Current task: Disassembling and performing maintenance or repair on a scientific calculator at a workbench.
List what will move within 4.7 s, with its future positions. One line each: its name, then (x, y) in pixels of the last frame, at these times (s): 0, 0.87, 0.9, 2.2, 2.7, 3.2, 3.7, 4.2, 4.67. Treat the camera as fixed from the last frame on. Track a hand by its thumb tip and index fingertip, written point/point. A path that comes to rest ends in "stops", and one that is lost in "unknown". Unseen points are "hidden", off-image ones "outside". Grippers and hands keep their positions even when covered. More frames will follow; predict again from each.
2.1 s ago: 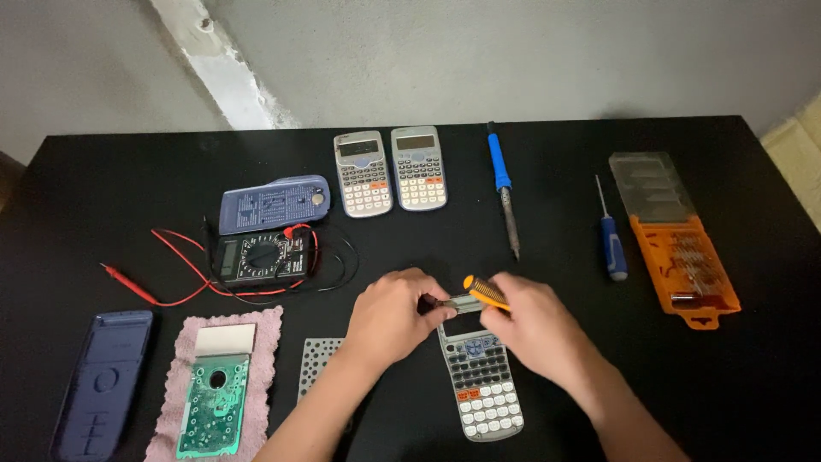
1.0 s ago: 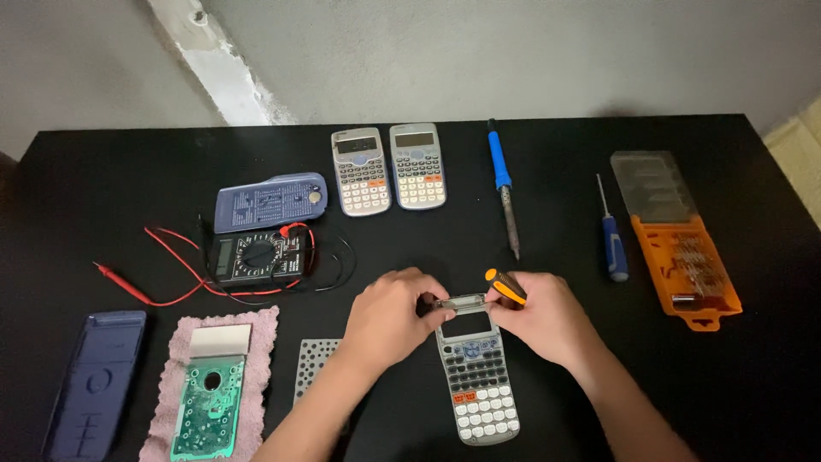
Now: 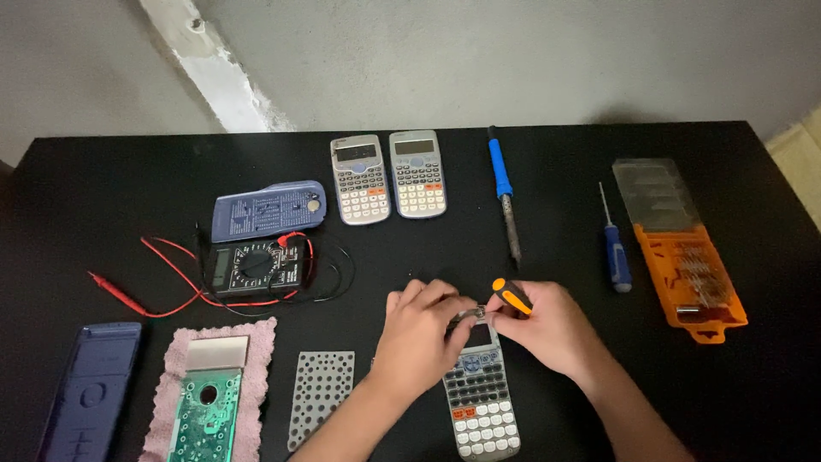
orange and black screwdriver: (513, 298) (521, 286) (523, 285) (542, 274) (568, 258) (524, 291) (527, 295) (524, 303) (513, 304)
left hand: (465, 325)/(470, 310) (467, 325)/(471, 310) (467, 325)/(471, 310) (470, 328)/(469, 283) (471, 323)/(475, 308) (476, 316)/(479, 287) (462, 313)/(470, 313) (417, 338)/(417, 332) (461, 350)/(460, 323)
right hand: (493, 324)/(491, 316) (497, 311)/(493, 309) (498, 308)/(493, 308) (514, 287)/(506, 288) (536, 269)/(536, 266) (490, 305)/(487, 298) (490, 320)/(489, 305) (502, 323)/(490, 308) (490, 323)/(492, 316)

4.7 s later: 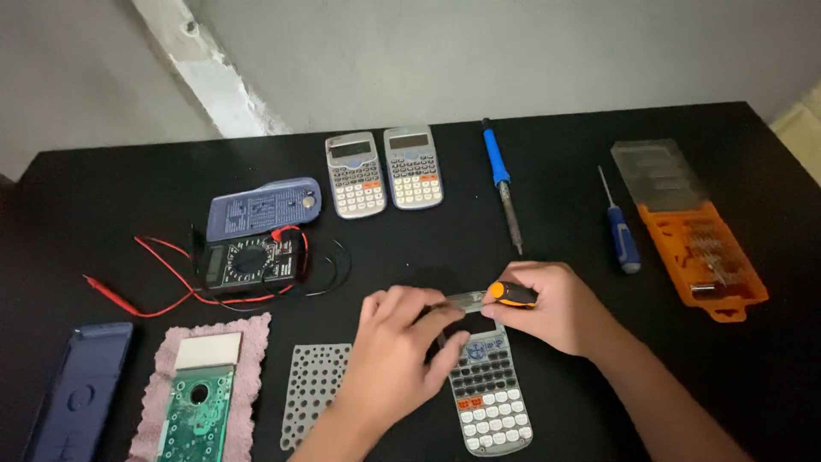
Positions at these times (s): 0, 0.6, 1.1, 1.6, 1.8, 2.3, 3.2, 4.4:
left hand: (460, 342)/(458, 313) (435, 332)/(442, 318) (422, 318)/(424, 318) (418, 311)/(418, 307) (420, 305)/(421, 300) (428, 304)/(429, 278) (437, 308)/(451, 289) (420, 296)/(435, 290)
right hand: (491, 316)/(493, 308) (492, 315)/(479, 295) stops

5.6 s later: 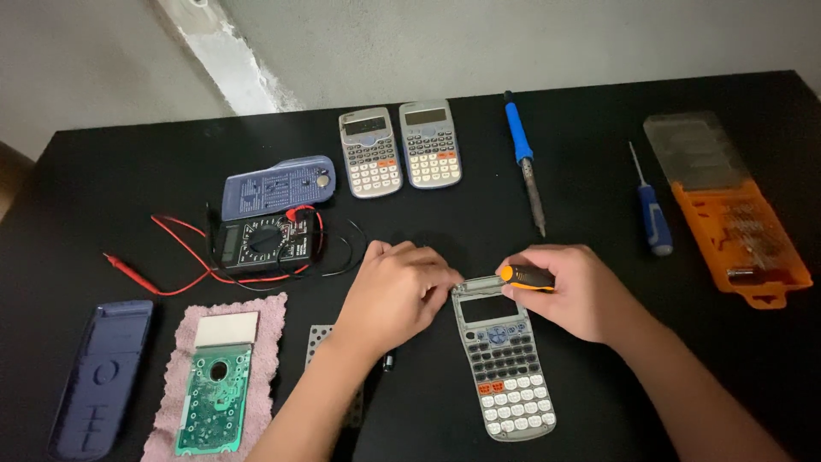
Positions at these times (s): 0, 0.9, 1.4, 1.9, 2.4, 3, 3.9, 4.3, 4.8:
left hand: (440, 285)/(452, 290) (449, 287)/(450, 294) (445, 284)/(456, 284) (444, 289)/(454, 290) (449, 303)/(455, 290) (443, 305)/(447, 289) (441, 290)/(450, 297) (442, 283)/(452, 285) (441, 291)/(457, 285)

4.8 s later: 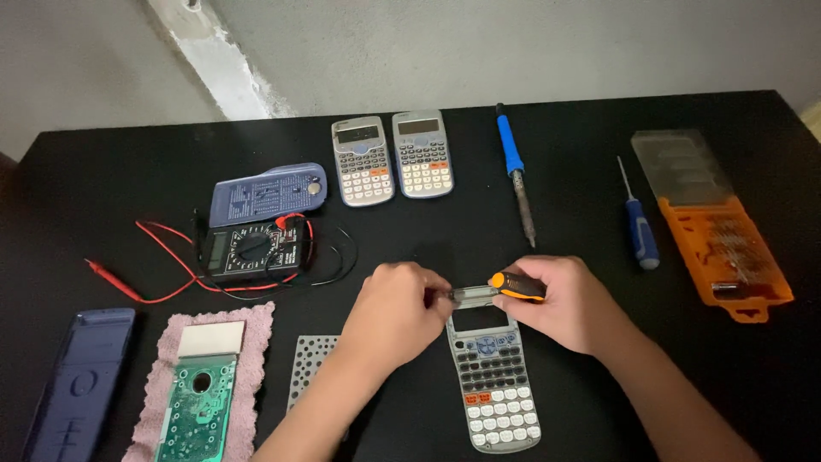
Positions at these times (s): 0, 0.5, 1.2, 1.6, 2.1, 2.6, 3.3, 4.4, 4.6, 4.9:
orange and black screwdriver: (520, 286) (520, 286) (527, 284) (612, 232) (599, 239) stops
left hand: (432, 300)/(448, 295) (430, 306)/(448, 294) (441, 314)/(446, 291) (447, 321)/(452, 291) (454, 343)/(454, 291) (398, 258)/(414, 247) (555, 419)/(555, 383) (543, 408)/(530, 375) (552, 399)/(534, 374) (544, 417)/(552, 388)
right hand: (507, 305)/(502, 295) (508, 303)/(502, 293) (502, 308)/(493, 271) (605, 236)/(620, 217) (583, 237)/(605, 208) (516, 262)/(510, 253) (486, 323)/(480, 313) (495, 326)/(503, 329) (512, 284)/(507, 293) (580, 234)/(552, 245)

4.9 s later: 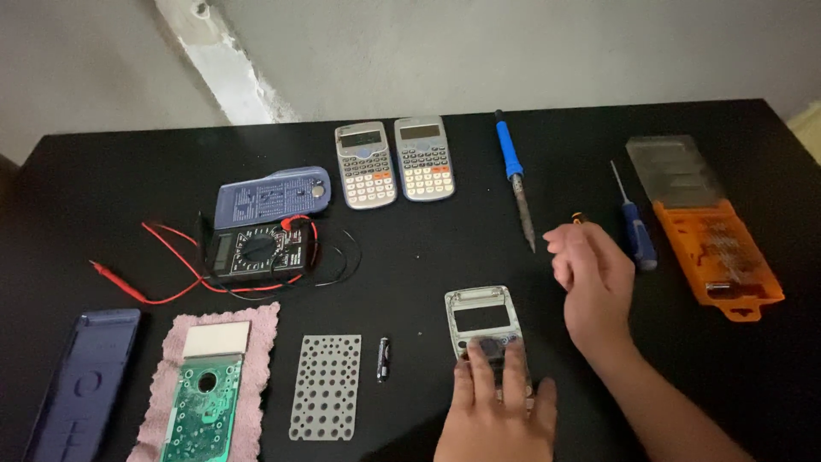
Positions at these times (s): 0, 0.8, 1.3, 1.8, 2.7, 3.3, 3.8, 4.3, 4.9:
blue soldering iron: (514, 175) (513, 176) (506, 173) (490, 192) (478, 192) (475, 191) (475, 193) (476, 193) (502, 189)
left hand: (541, 412)/(549, 384) (547, 402)/(539, 371) (547, 399)/(548, 378) (540, 399)/(543, 375) (545, 387)/(518, 343) (541, 387)/(517, 349) (542, 388)/(513, 341) (540, 388)/(515, 351) (540, 389)/(514, 348)
right hand: (574, 234)/(548, 245) (505, 192)/(529, 195) (511, 182)/(501, 192) (483, 218)/(475, 218) (469, 222)/(468, 221) (467, 222)/(466, 222) (468, 223)/(467, 222) (468, 224)/(464, 220) (505, 201)/(490, 188)

